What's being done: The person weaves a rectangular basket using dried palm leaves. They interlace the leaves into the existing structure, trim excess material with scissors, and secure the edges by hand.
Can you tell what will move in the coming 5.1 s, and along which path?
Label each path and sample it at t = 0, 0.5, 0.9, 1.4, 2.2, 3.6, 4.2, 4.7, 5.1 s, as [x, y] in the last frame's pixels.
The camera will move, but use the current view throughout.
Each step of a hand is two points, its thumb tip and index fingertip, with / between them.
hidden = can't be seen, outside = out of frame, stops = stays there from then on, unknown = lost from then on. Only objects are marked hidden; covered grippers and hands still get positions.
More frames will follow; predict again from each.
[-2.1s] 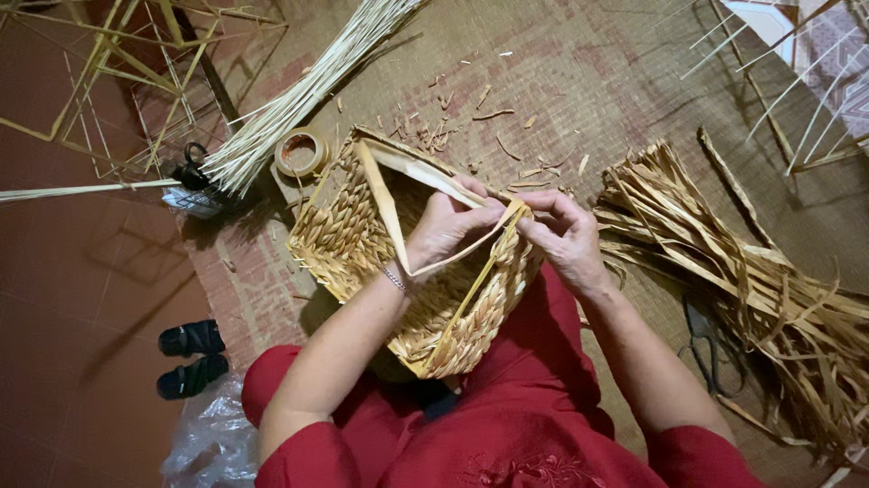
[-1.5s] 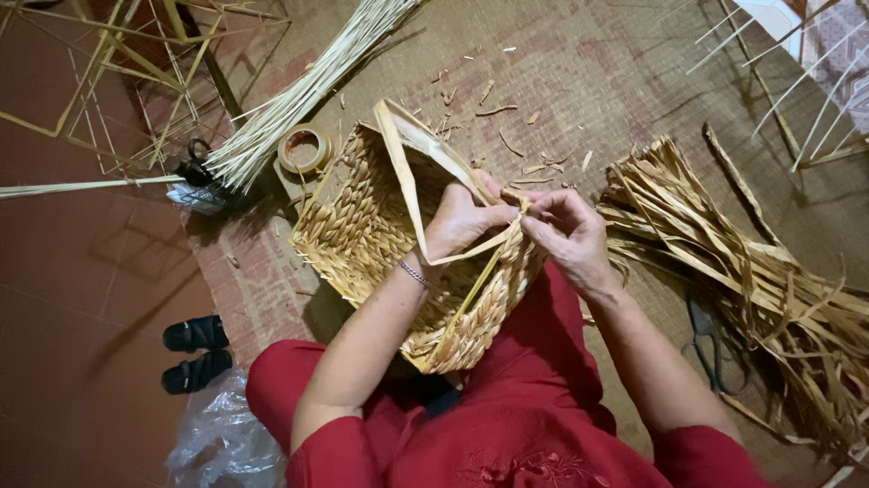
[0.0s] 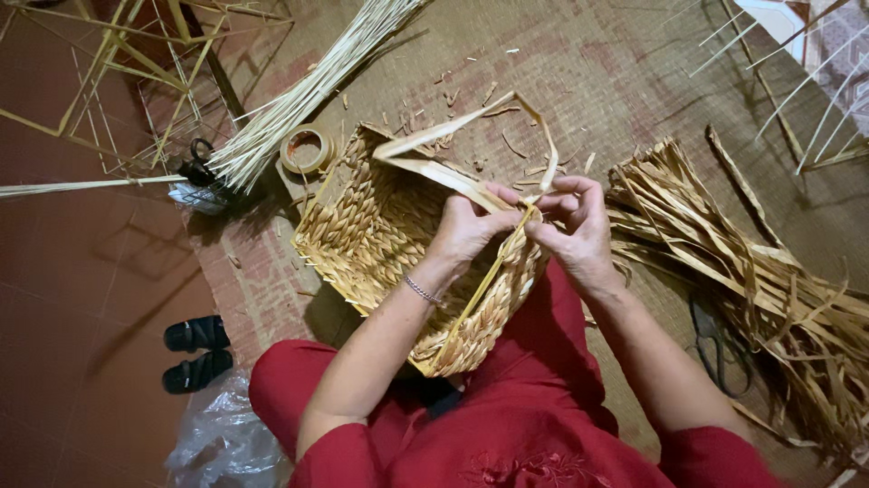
long dried leaf strip: [451, 127] [455, 148] [481, 179] [593, 268] [599, 288] [622, 263] [652, 296] [477, 281] [426, 245]
left hand: [517, 217]/[510, 201] [512, 210]/[513, 195] [509, 206]/[506, 191] [516, 224]/[519, 203] [530, 226]/[520, 222] [522, 228]/[516, 218] [534, 235]/[523, 213] [492, 197]/[500, 204] [416, 172]/[421, 176]
right hand: [530, 225]/[558, 185] [532, 225]/[542, 213] [592, 243]/[598, 245] [710, 350]/[725, 358] [642, 305]/[633, 289] [671, 291]/[672, 283] [703, 323]/[689, 339] [567, 216]/[545, 210] [525, 235]/[519, 211]

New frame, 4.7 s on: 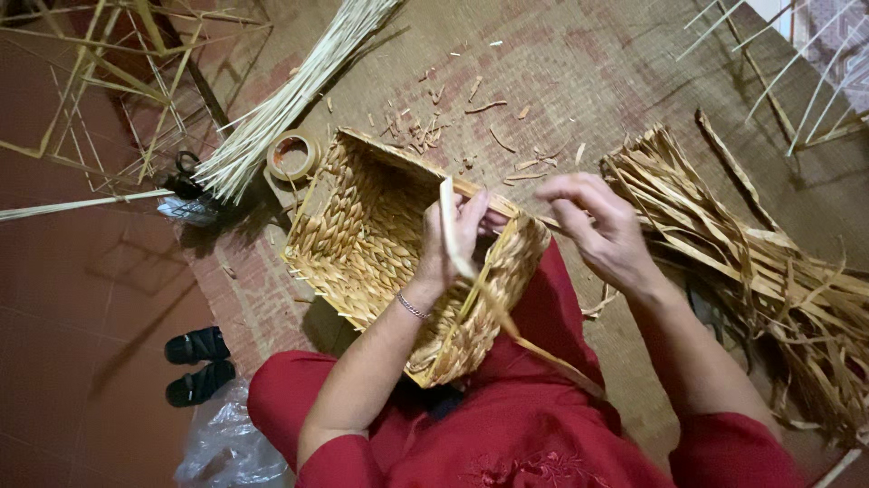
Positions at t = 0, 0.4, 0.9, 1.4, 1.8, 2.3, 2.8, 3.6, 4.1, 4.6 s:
rectangular woven basket: [407, 258] [410, 261] [421, 271] [419, 274] [418, 263] [406, 257] [401, 256] stops
long dried leaf strip: [472, 278] [419, 244] [366, 187] [331, 203] [336, 212] [303, 208] [374, 176] [426, 199] [434, 166] [442, 150]
left hand: [484, 193]/[492, 199] [405, 172]/[410, 175] [276, 155]/[287, 162] [208, 183]/[194, 169] [197, 191]/[183, 174] [156, 206]/[144, 194] [378, 178]/[395, 185] [510, 221]/[501, 213] [502, 220]/[501, 207] [500, 223]/[508, 215]
right hand: [559, 209]/[537, 203] [518, 229]/[512, 205] [518, 228]/[515, 213] [517, 231]/[512, 214] [526, 225]/[518, 206] [524, 224]/[516, 205] [519, 232]/[515, 207] [521, 229]/[531, 204] [531, 215]/[527, 221] [515, 237]/[521, 221]

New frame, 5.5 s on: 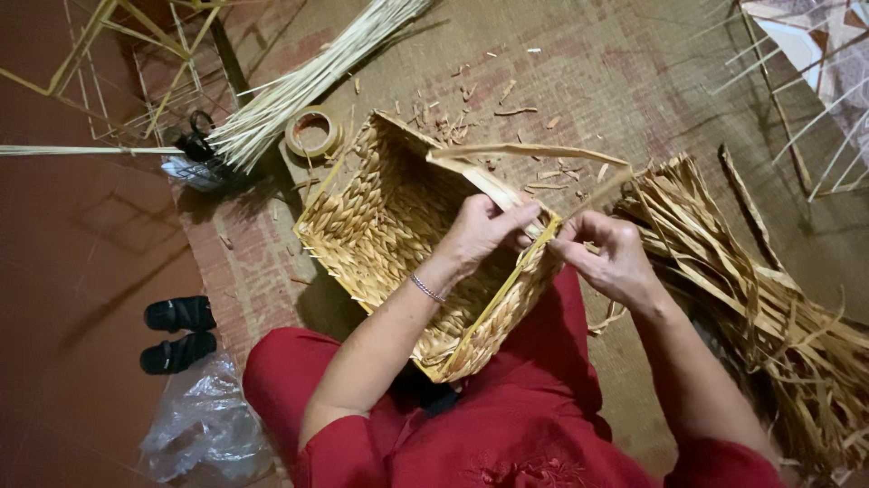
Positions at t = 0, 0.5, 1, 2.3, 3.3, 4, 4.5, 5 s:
long dried leaf strip: [496, 150] [591, 277] [643, 336] [572, 284] [504, 259] [372, 195] [367, 191] [388, 201]
left hand: [532, 213]/[536, 212] [534, 236]/[536, 214] [538, 231]/[538, 225] [543, 240]/[536, 235] [471, 208]/[496, 230] [282, 175]/[263, 159] [268, 198]/[241, 157] [378, 194]/[399, 206]
right hand: [560, 245]/[565, 246] [720, 357]/[721, 360] [759, 430]/[792, 435] [569, 288]/[578, 312] [557, 248]/[550, 223] [553, 263]/[567, 222] stops

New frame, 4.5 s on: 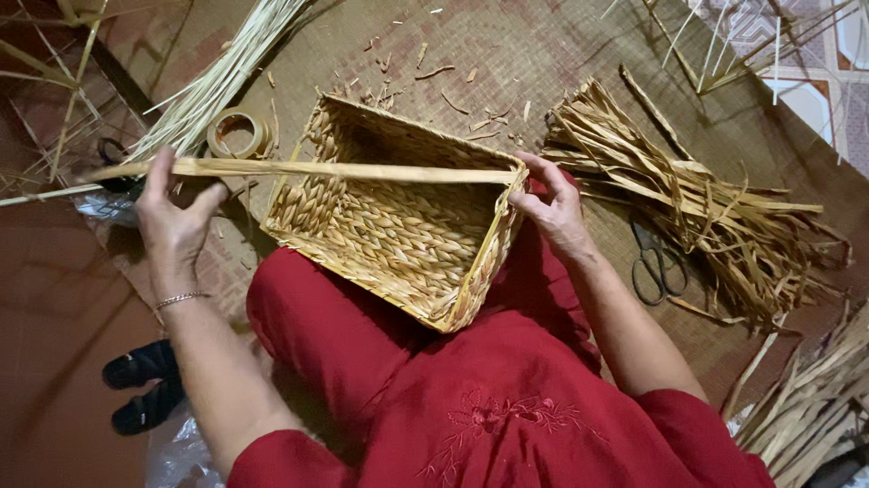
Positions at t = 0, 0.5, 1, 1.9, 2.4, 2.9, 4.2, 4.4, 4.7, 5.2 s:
long dried leaf strip: [312, 169] [339, 171] [383, 168] [392, 179] [390, 180] [382, 193] [583, 289] [552, 265] [516, 240] [519, 258]
left hand: [205, 195]/[164, 154] [328, 166]/[351, 174] [484, 192]/[480, 178] [489, 204]/[486, 198] [497, 204]/[484, 196] [494, 200]/[492, 189] [496, 212]/[492, 204] [500, 211]/[495, 209] [493, 211]/[486, 215] [500, 221]/[487, 209]
right hand: [512, 198]/[519, 157] [508, 199]/[516, 158] [506, 202]/[515, 161] [506, 209]/[514, 165] [505, 212]/[519, 169] [503, 214]/[513, 198] [667, 356]/[671, 349] [582, 284]/[580, 264] [520, 248]/[531, 253] [528, 282]/[529, 292]

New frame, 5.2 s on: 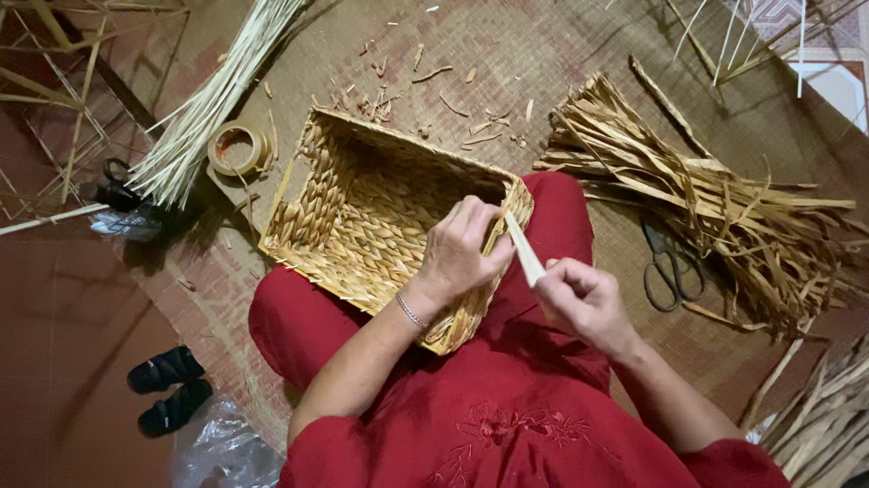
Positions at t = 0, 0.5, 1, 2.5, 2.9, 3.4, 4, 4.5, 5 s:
long dried leaf strip: [530, 263] [469, 229] [326, 196] [407, 184] [399, 166] [415, 180] [414, 183] [426, 193] [422, 195]
left hand: [508, 226]/[495, 215] [424, 184]/[444, 197] [222, 177]/[227, 169] [477, 209]/[470, 215] [481, 224]/[479, 209] [480, 227]/[482, 214] [492, 223]/[489, 218] stops
right hand: [539, 288]/[540, 297] [515, 208]/[512, 172] [508, 221]/[516, 173] [508, 228]/[516, 175] [513, 208]/[516, 185] [503, 228]/[515, 196] [504, 229]/[513, 218] stops

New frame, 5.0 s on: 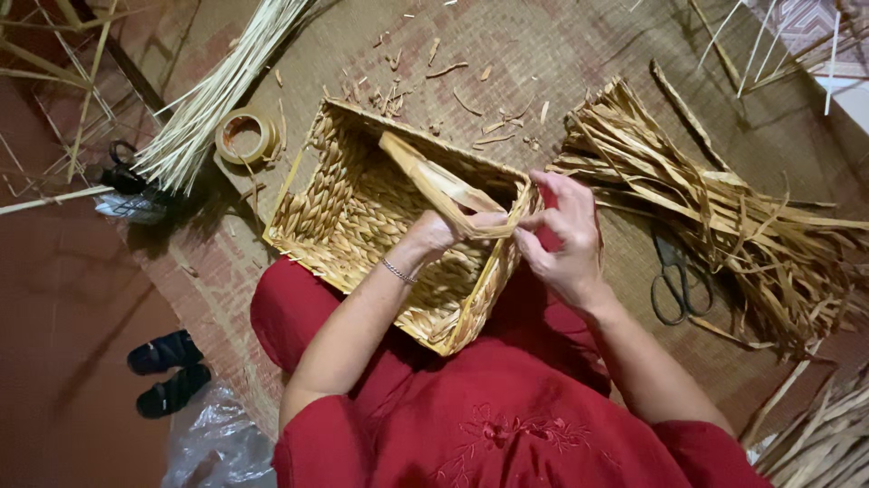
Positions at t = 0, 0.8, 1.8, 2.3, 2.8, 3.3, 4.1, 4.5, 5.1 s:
rectangular woven basket: [396, 225] [398, 223] [399, 223] [399, 224] [400, 221] [401, 219] [401, 219] [408, 223] [416, 212]
long dried leaf strip: [437, 187] [515, 222] [575, 293] [525, 265] [488, 277] [430, 234] [346, 219] [371, 225] [371, 225]
left hand: [502, 217]/[505, 220] [500, 218]/[503, 205] [510, 223]/[510, 209] [506, 233]/[504, 220] [496, 232]/[497, 227] [389, 204]/[404, 204] [353, 211]/[388, 212] [479, 285]/[484, 267] [482, 253]/[485, 252]
right hand: [518, 228]/[524, 219] [594, 272]/[604, 276] [608, 301]/[603, 283] [520, 268]/[531, 274] [522, 269]/[516, 259] [510, 223]/[529, 168] [510, 225]/[531, 167] [654, 269]/[651, 263] [662, 315]/[674, 300]

